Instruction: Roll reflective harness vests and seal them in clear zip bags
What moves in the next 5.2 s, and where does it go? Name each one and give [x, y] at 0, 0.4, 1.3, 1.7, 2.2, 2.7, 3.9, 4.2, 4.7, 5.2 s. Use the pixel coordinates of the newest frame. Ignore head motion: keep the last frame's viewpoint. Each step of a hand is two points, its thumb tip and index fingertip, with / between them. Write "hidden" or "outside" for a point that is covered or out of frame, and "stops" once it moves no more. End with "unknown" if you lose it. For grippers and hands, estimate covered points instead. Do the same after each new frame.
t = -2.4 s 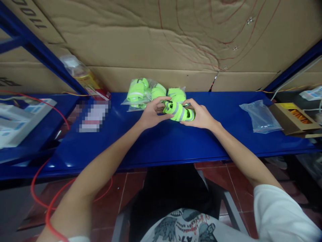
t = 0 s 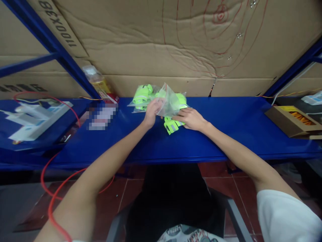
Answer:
neon yellow reflective vest: [173, 124] [178, 112] [183, 113] [183, 114] [180, 115] [181, 113] [182, 111] [183, 111] stops
clear zip bag: [167, 101] [155, 77] [163, 88] [164, 87] [162, 79] [166, 76] [157, 80] [157, 88] [165, 83] [164, 83]
left hand: [159, 101]/[164, 103] [149, 95]/[149, 89] [173, 110]/[172, 110] [173, 110]/[176, 108] [172, 110]/[182, 105] [175, 110]/[170, 97] [169, 109]/[172, 104] [176, 114]/[179, 102] [184, 129]/[185, 104] [183, 127]/[183, 103]
right hand: [182, 119]/[172, 118] [181, 118]/[175, 111] [184, 118]/[183, 115] [179, 116]/[179, 111] [174, 111]/[176, 108] [176, 109]/[177, 107] [181, 106]/[182, 106] [180, 105]/[183, 106] [183, 102]/[185, 105] [185, 100]/[182, 103]

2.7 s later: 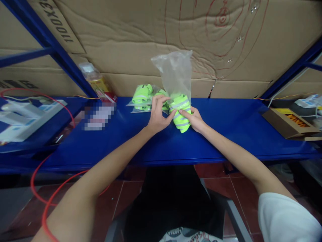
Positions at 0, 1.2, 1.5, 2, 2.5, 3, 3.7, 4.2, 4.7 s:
neon yellow reflective vest: [182, 114] [183, 112] [184, 112] [186, 110] [184, 110] [180, 108] [178, 108] [174, 108] [173, 108]
clear zip bag: [176, 76] [167, 80] [167, 88] [174, 83] [172, 83] [172, 87] [175, 98] [171, 101] [171, 99]
left hand: [176, 111]/[172, 98] [170, 110]/[173, 105] [177, 115]/[181, 103] [185, 130]/[186, 105] [184, 128]/[184, 104] [182, 124]/[180, 102] [184, 122]/[176, 102] [178, 116]/[171, 99] [178, 115]/[173, 100]
right hand: [177, 110]/[178, 108] [182, 107]/[183, 108] [182, 106]/[184, 107] [185, 103]/[185, 106] [187, 101]/[183, 104] [184, 104]/[184, 107] [183, 105]/[188, 98] [181, 109]/[180, 100] [180, 106]/[179, 101]

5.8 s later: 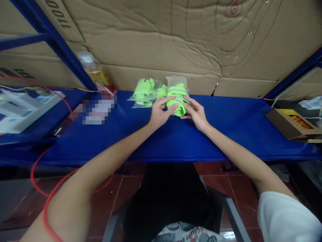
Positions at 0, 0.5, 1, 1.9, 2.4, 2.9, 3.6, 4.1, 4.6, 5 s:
neon yellow reflective vest: [177, 104] [175, 103] [175, 103] [178, 101] [181, 102] [186, 100] [182, 100] stops
left hand: [178, 106]/[176, 97] [176, 101]/[173, 98] [178, 108]/[173, 96] [178, 112]/[175, 95] [179, 112]/[177, 98] [181, 112]/[172, 111] [174, 106]/[170, 113] [181, 113]/[173, 115] [178, 109]/[178, 96] [175, 108]/[177, 96]
right hand: [183, 104]/[182, 96] [179, 109]/[179, 96] [182, 107]/[180, 96] [183, 106]/[184, 93] [181, 113]/[183, 96] [183, 110]/[189, 97] [183, 110]/[184, 102] [180, 112]/[181, 107] [176, 115]/[187, 92] [181, 111]/[185, 93]

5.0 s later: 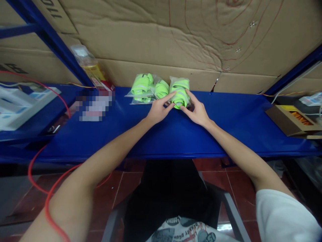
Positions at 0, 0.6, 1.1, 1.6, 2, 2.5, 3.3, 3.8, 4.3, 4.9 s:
clear zip bag: [180, 95] [177, 97] [177, 100] [176, 102] [176, 103] [176, 103] [176, 101] [175, 98] [177, 97] [178, 96]
left hand: [174, 104]/[176, 92] [170, 104]/[174, 97] [169, 107]/[173, 97] [173, 104]/[176, 100] [177, 108]/[178, 101] [173, 107]/[175, 102] [177, 108]/[174, 100] [178, 105]/[167, 98] [169, 104]/[170, 100] [169, 106]/[178, 101]
right hand: [180, 107]/[185, 89] [183, 105]/[182, 94] [181, 105]/[181, 100] [181, 108]/[180, 95] [181, 106]/[179, 96] [180, 114]/[179, 95] [179, 113]/[178, 93] [185, 107]/[174, 99] [186, 102]/[179, 96] [188, 101]/[182, 100]

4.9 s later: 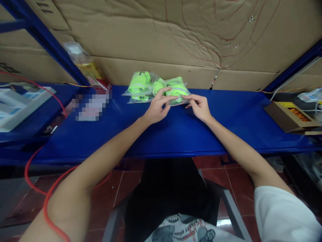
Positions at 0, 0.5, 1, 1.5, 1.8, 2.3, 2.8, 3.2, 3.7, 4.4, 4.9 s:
left hand: [168, 104]/[177, 99] [168, 106]/[175, 103] [169, 103]/[172, 102] [170, 101]/[173, 100] [168, 100]/[172, 97] [166, 102]/[169, 102] [163, 101]/[167, 103] [164, 101]/[165, 103] [163, 103]/[165, 105] [164, 102]/[168, 102] [169, 105]/[173, 103]
right hand: [186, 99]/[180, 98] [186, 101]/[183, 101] [186, 104]/[183, 97] [190, 98]/[188, 99] [192, 97]/[189, 98] [191, 98]/[187, 99] [191, 98]/[187, 100] [189, 99]/[186, 101] [186, 101]/[183, 101] stops

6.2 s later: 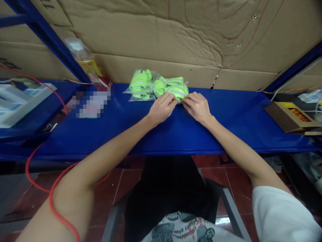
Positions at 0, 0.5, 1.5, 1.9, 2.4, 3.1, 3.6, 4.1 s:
neon yellow reflective vest: [177, 92] [177, 92] [177, 93] [180, 89] [185, 111] [180, 120] [179, 123] [179, 123]
clear zip bag: [177, 93] [177, 92] [177, 93] [180, 89] [185, 110] [180, 119] [178, 121] [178, 121]
left hand: [176, 103]/[177, 104] [177, 104]/[176, 105] [177, 106]/[178, 106] [177, 101]/[167, 77] [185, 113]/[179, 105] [179, 103]/[175, 109] [181, 105]/[179, 107] [182, 105]/[179, 104]
right hand: [182, 101]/[181, 102] [181, 103]/[180, 104] [180, 103]/[181, 107] [189, 95]/[187, 96] [192, 88]/[189, 92] [182, 100]/[184, 102] [179, 107]/[181, 104] [180, 106]/[182, 104]

